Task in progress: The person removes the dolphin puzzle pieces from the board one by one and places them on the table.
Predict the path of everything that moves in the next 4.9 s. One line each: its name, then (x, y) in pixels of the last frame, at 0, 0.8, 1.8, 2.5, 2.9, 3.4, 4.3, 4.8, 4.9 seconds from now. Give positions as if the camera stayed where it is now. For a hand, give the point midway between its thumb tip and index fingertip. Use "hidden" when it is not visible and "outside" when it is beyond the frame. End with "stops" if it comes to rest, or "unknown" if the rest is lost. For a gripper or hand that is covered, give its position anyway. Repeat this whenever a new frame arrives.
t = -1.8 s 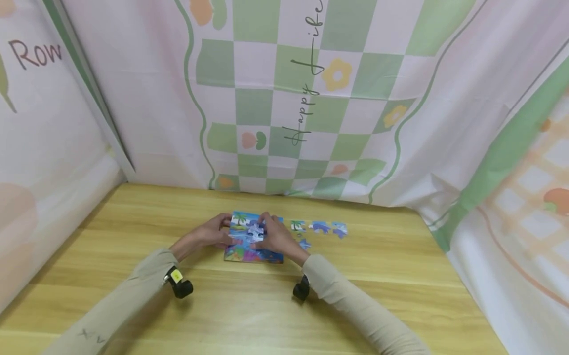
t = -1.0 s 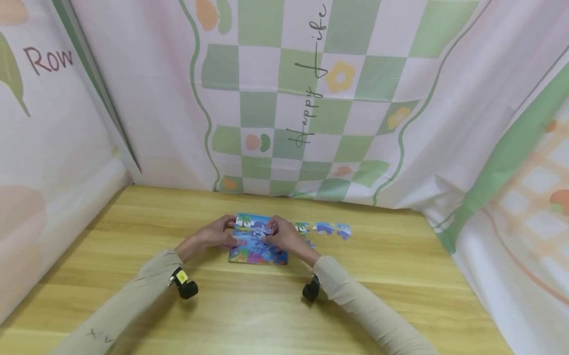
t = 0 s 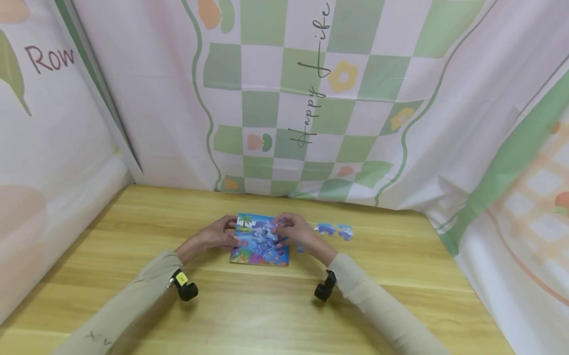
blue and white dolphin-body puzzle piece: (269, 232) (307, 232) (331, 247) (330, 250) (329, 249) (329, 244) stops
right hand: (286, 228) (321, 229) (346, 245) (345, 245) (347, 242) (351, 234) (305, 237) (282, 252) (283, 252)

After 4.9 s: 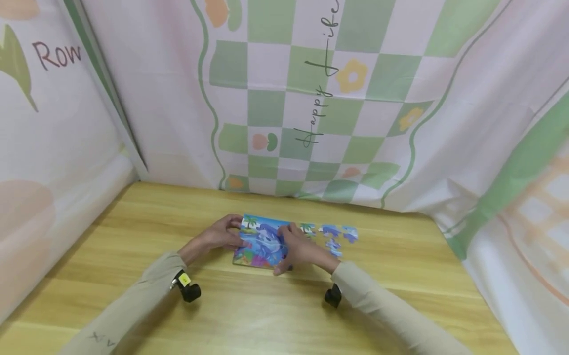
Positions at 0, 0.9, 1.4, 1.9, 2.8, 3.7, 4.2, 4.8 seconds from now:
blue sea edge puzzle piece: (284, 241) (283, 238) (282, 237) (279, 236) (280, 234) (290, 232) (325, 234) (351, 244)
right hand: (287, 253) (287, 247) (291, 241) (294, 236) (298, 238) (307, 227) (336, 229) (368, 242)

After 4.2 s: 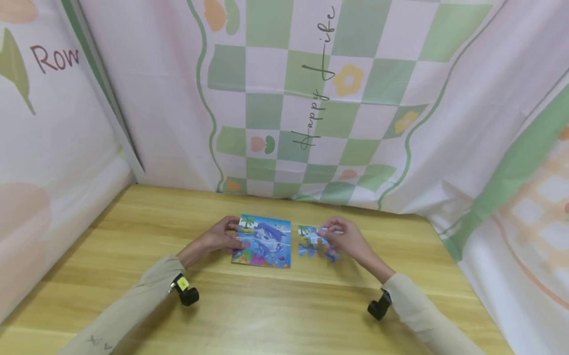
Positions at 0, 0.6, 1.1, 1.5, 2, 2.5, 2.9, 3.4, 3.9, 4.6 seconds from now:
blue sea edge puzzle piece: (323, 236) (348, 245) (353, 254) stops
right hand: (334, 230) (364, 243) (372, 253) (372, 254) (355, 247) (290, 257) (288, 253) (262, 249) (255, 251) (259, 242)

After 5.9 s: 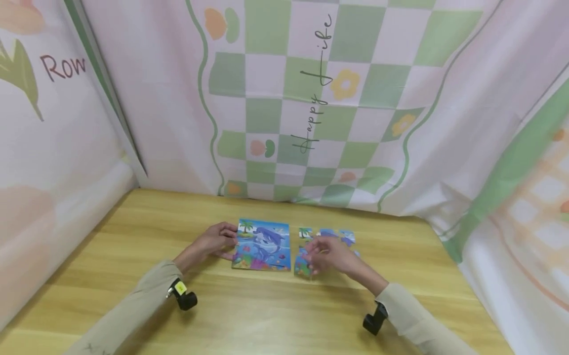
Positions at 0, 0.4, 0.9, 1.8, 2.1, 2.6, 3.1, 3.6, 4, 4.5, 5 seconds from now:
pink and purple coral puzzle piece: (260, 262) (260, 262) (260, 262) (260, 262) (260, 262) (260, 262) (259, 261) (259, 260) (257, 255) (265, 252) (293, 248)
right hand: (318, 255) (325, 262) (323, 262) (297, 256) (280, 253) (271, 256) (273, 260) (272, 259) (268, 252) (278, 247) (306, 245)

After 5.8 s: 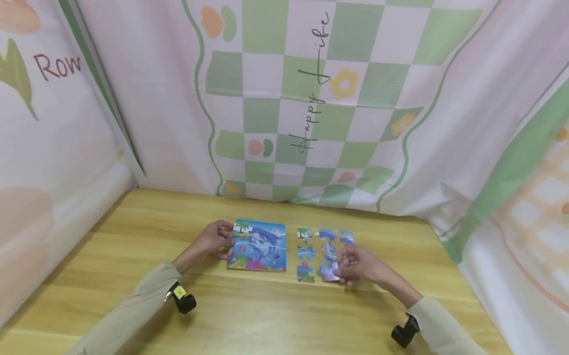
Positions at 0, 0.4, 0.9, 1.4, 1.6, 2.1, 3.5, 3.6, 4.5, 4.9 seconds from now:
blue corner puzzle piece with red fish: (276, 262) (276, 262) (276, 262) (276, 262) (276, 262) (276, 262) (277, 260) (278, 260) (274, 253) (293, 254)
right hand: (347, 267) (351, 273) (354, 275) (355, 273) (353, 266) (318, 240) (284, 256) (284, 257) (288, 249) (308, 249)

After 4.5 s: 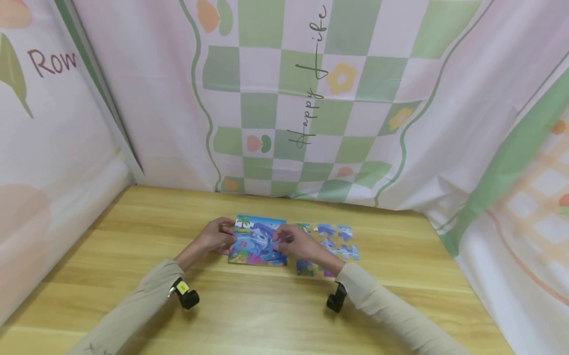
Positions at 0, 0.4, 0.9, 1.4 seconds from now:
blue corner puzzle piece with red fish: (274, 249) (292, 250) (341, 259) (358, 270)
right hand: (287, 245) (308, 245) (355, 254) (372, 267)

